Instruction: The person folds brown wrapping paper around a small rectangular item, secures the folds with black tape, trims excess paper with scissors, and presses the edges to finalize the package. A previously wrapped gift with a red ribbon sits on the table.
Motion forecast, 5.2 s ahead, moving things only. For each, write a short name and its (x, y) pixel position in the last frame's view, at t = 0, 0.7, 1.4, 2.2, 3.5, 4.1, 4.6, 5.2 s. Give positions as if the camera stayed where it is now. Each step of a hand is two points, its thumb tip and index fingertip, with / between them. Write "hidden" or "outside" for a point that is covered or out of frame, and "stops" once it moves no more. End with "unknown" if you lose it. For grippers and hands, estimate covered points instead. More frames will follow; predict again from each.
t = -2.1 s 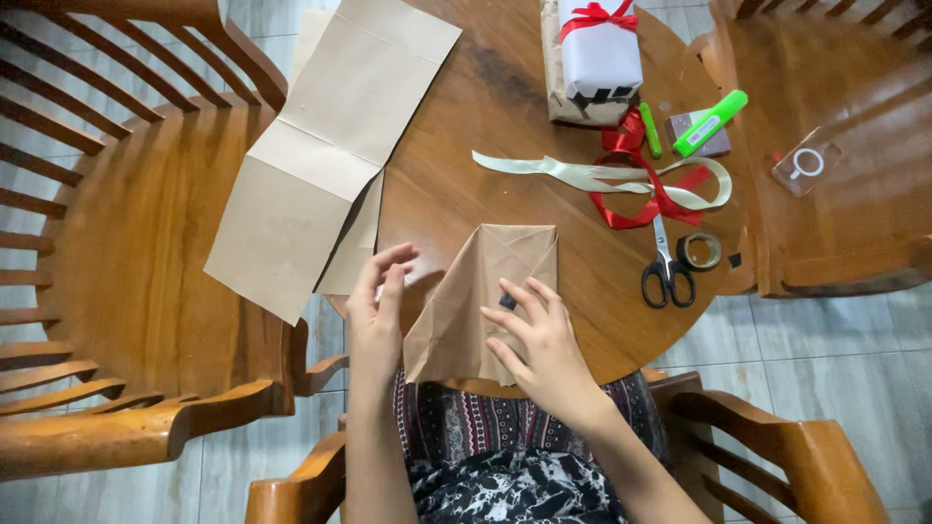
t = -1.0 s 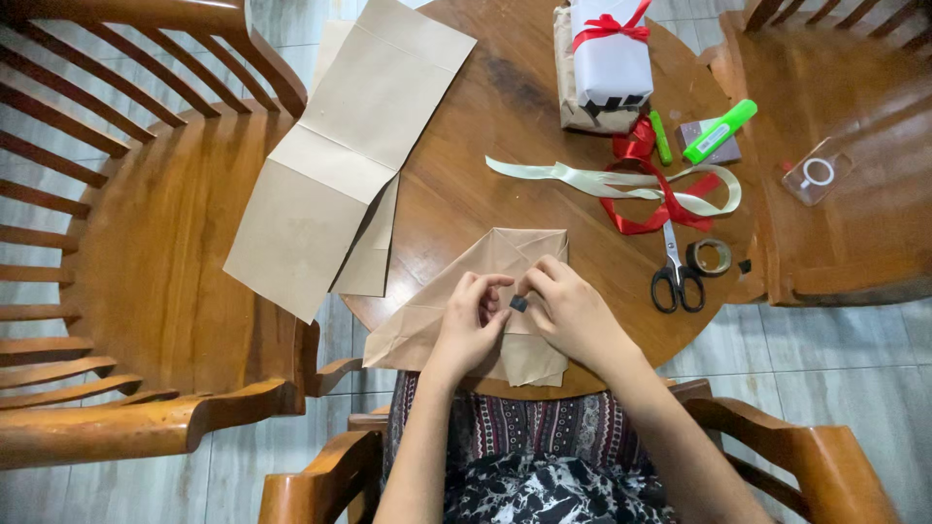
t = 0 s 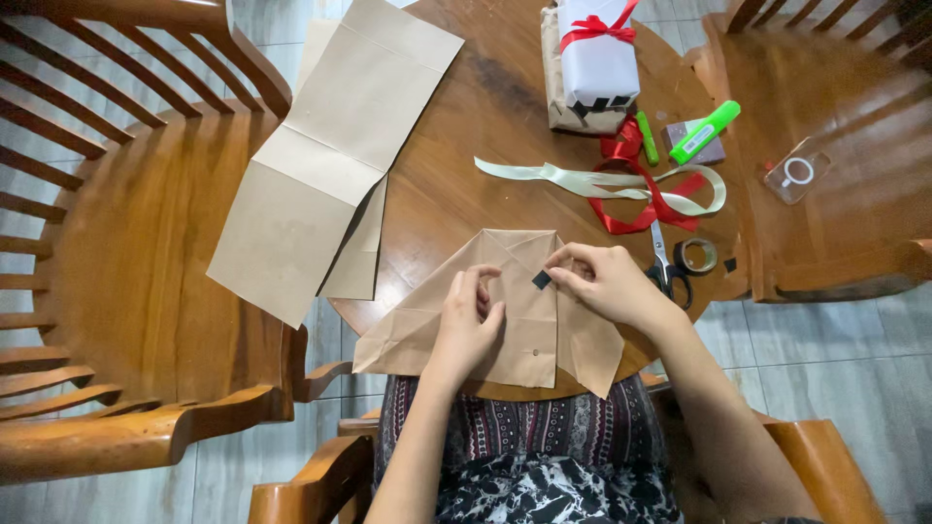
left hand: (501, 305)/(497, 273) (533, 289)/(533, 272) (535, 289)/(523, 268) (524, 293)/(517, 278) (504, 304)/(494, 267) (538, 315)/(520, 269) (538, 318)/(542, 283) (496, 299)/(488, 263)
right hand: (555, 278)/(554, 272) (549, 316)/(556, 277) (544, 318)/(549, 278) (541, 321)/(549, 281) (534, 295)/(546, 282) (538, 284)/(549, 279) (561, 284)/(564, 246) (531, 323)/(528, 290)

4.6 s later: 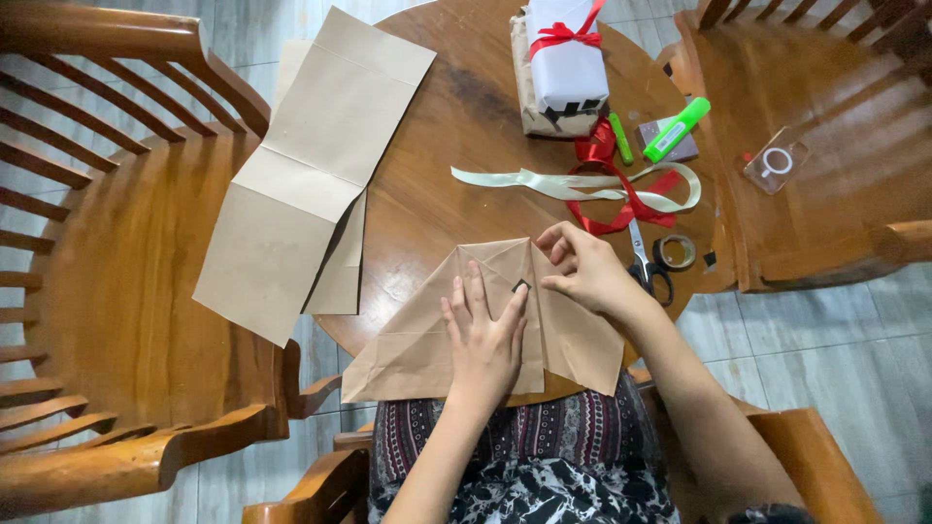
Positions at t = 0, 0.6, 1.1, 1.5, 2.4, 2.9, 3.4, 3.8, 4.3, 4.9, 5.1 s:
brown paper-wrapped package: (498, 316) (496, 318) (503, 316) (501, 318) (509, 313) (508, 312) (506, 309) (505, 307) (504, 307) (512, 293) (520, 285)
small black tape piece: (709, 259) (709, 259) (709, 259) (709, 259) (709, 259) (709, 259) (709, 259) (709, 259) (709, 259) (709, 259) (707, 227)
left hand: (523, 319)/(524, 285) (479, 303)/(470, 268) (423, 326)/(410, 326) (520, 331)/(512, 316) (532, 334)/(501, 283) (533, 330)/(518, 287) (535, 325)/(528, 292) (533, 324)/(527, 297) (542, 325)/(528, 293) (541, 314)/(522, 285) (547, 308)/(528, 280)
right hand: (544, 285)/(545, 248) (515, 326)/(510, 293) (518, 324)/(514, 291) (526, 318)/(511, 292) (530, 308)/(542, 307) (532, 307)/(551, 307) (537, 302)/(542, 291) (539, 300)/(543, 287) (536, 303)/(541, 296) (668, 268)/(665, 260) (663, 251)/(654, 249)

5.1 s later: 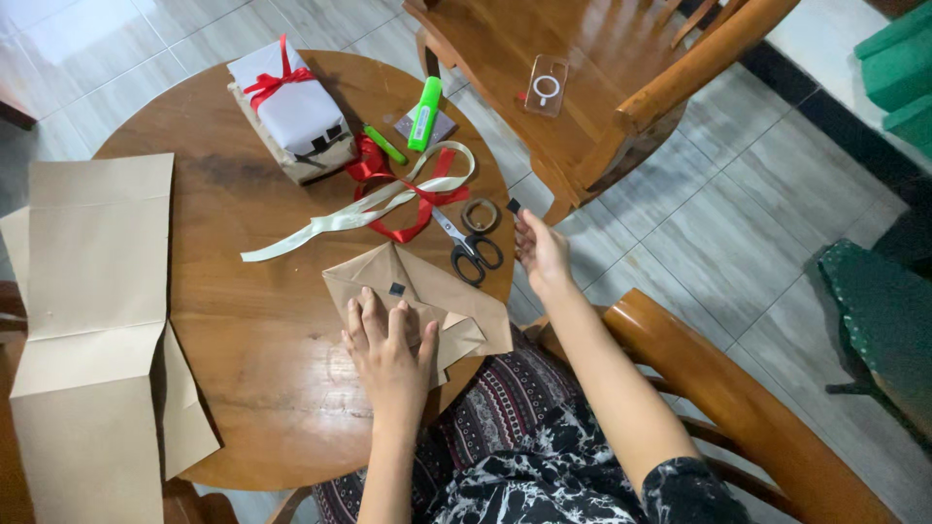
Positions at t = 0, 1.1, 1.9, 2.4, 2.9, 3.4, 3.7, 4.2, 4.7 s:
brown paper-wrapped package: (398, 316) (410, 304) (412, 304) (410, 306) (415, 306) (416, 304) (414, 309) (374, 330) (378, 335)
small black tape piece: (514, 205) (386, 275) (406, 275) (415, 276) (419, 274) (425, 273) (423, 279) (364, 305) (359, 313)
left hand: (434, 326)/(404, 307) (460, 318)/(421, 294) (435, 318)/(420, 295) (435, 319)/(411, 278) (438, 318)/(418, 281) (442, 318)/(428, 273) (446, 319)/(438, 272) (399, 336)/(369, 300) (399, 340)/(366, 305)
right hand: (529, 217)/(523, 218) (440, 271)/(440, 269) (457, 277)/(441, 279) (455, 279)/(439, 278) (451, 282)/(445, 277) (485, 263)/(479, 245) (508, 257)/(502, 243) (485, 261)/(483, 251) (447, 305)/(460, 293)

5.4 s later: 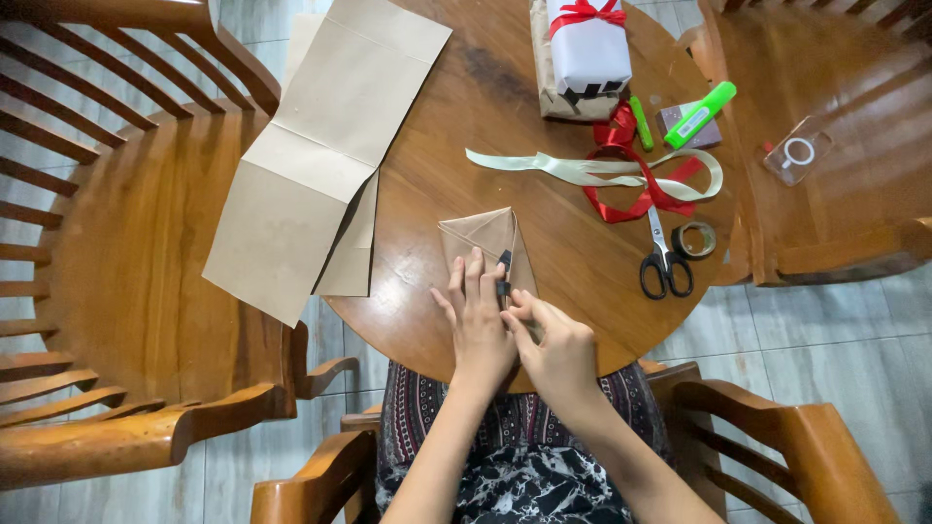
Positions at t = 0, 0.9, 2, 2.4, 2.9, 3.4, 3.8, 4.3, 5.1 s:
small black tape piece: (504, 288) (511, 283) (485, 295) (501, 290) (570, 285) (600, 274) stops
left hand: (516, 302)/(500, 264) (494, 305)/(491, 265) (471, 314)/(476, 262) (490, 313)/(496, 290) (520, 304)/(515, 288) (523, 297)/(526, 273) (525, 285)/(534, 274) (535, 282)/(533, 277) (541, 280)/(526, 278)
right hand: (508, 317)/(519, 296) (529, 307)/(524, 308) (502, 314)/(496, 310) (518, 313)/(511, 313) (585, 282)/(558, 281) (598, 269)/(603, 249) (561, 301)/(571, 297) (577, 296)/(571, 296) (574, 305)/(563, 294)

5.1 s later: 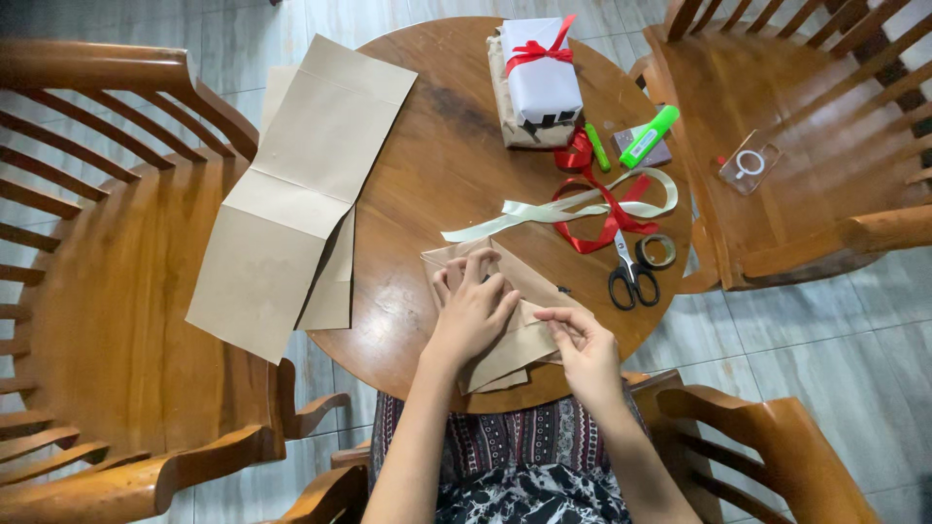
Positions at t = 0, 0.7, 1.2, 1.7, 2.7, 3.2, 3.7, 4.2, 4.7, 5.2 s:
left hand: (516, 298)/(502, 297) (517, 303)/(503, 305) (513, 298)/(504, 303) (511, 295)/(500, 303) (476, 284)/(480, 273) (485, 321)/(472, 286) (498, 325)/(492, 288) (500, 324)/(490, 283) (516, 331)/(490, 283) (516, 331)/(487, 282)
right hand: (550, 320)/(539, 311) (543, 332)/(530, 317) (531, 338)/(535, 315) (509, 341)/(520, 321) (514, 326)/(514, 332) (515, 319)/(521, 325) (513, 315)/(518, 316) (515, 338)/(530, 343) (520, 354)/(532, 354) (521, 356)/(532, 359)

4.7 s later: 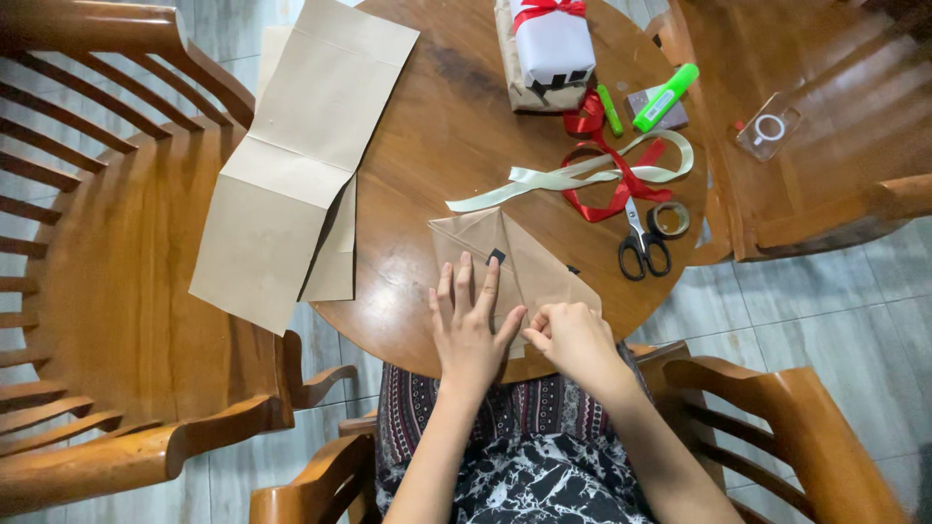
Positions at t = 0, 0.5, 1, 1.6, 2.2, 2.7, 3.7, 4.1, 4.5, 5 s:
small black tape piece: (572, 269) (572, 269) (572, 269) (556, 271) (551, 277) (553, 276) (558, 272) (540, 275) (498, 286) hidden
left hand: (521, 309)/(495, 260) (521, 309)/(492, 259) (520, 310)/(491, 259) (544, 280)/(545, 270) (541, 268)/(534, 279) (525, 268)/(518, 260) (517, 320)/(515, 288) (521, 322)/(503, 282) (497, 331)/(494, 280) (455, 322)/(469, 278)
right hand: (525, 332)/(537, 332) (526, 334)/(537, 337) (562, 282)/(574, 251) (558, 289)/(570, 262) (551, 290)/(562, 263) (552, 277)/(561, 273) (557, 277)/(566, 283) (538, 282)/(547, 289) (498, 295)/(510, 299) (473, 304)/(489, 302)

